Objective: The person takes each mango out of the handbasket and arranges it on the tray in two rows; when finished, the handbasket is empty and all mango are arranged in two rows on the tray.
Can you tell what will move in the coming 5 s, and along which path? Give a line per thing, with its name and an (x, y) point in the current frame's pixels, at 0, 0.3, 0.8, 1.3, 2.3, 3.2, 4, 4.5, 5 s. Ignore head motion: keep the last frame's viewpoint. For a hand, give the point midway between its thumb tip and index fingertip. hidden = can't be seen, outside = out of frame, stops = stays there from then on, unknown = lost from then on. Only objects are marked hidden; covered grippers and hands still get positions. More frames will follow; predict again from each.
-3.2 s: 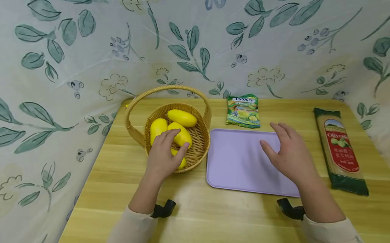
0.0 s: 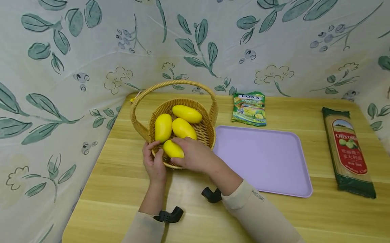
yellow mango: (174, 150) (183, 140) (213, 130) (227, 145) (233, 129) (226, 131) stops
right hand: (174, 150) (184, 140) (217, 126) (231, 139) (240, 120) (232, 121) (230, 127) (231, 126) (237, 120)

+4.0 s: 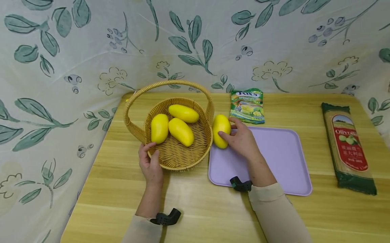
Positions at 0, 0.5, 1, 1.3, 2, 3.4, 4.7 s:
right hand: (227, 126) (228, 125) (234, 119) (219, 128) (173, 139) (176, 133) (176, 129)

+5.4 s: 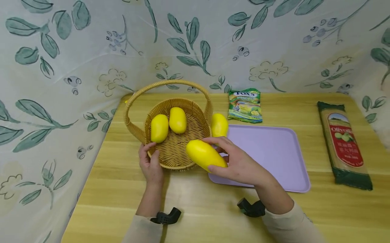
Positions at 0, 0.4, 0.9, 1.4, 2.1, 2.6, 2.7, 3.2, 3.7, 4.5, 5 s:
yellow mango: (206, 156) (233, 141) (248, 129) (251, 130) (253, 132) stops
right hand: (208, 155) (237, 136) (252, 123) (257, 124) (261, 126) (263, 124) (265, 123) (223, 139) (176, 139) (170, 122) (172, 123)

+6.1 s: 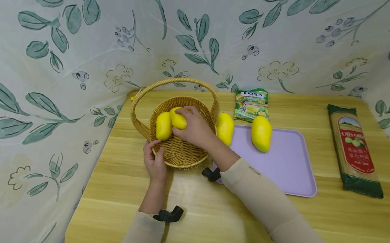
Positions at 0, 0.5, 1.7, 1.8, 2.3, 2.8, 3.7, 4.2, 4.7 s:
yellow mango: (179, 118) (186, 130) (229, 162) (230, 162) (226, 161) (224, 164) stops
right hand: (177, 120) (187, 128) (232, 153) (233, 151) (230, 150) (226, 151) stops

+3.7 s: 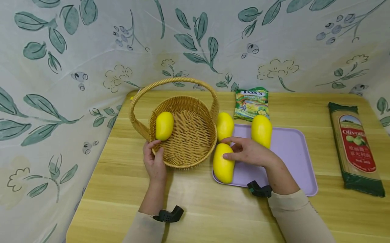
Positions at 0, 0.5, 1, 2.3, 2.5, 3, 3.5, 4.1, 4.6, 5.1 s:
right hand: (225, 150) (226, 152) (227, 152) (218, 152) (198, 158) (171, 133) (159, 116) (160, 119) stops

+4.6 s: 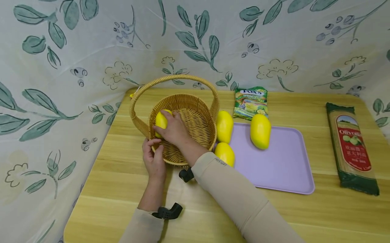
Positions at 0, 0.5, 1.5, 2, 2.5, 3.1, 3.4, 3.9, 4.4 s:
yellow mango: (161, 122) (162, 121) (174, 120) (189, 139) (223, 144) (248, 144) (255, 152) (259, 162) (259, 166)
right hand: (160, 118) (161, 118) (171, 113) (187, 134) (220, 138) (251, 134) (258, 140) (261, 150) (261, 155)

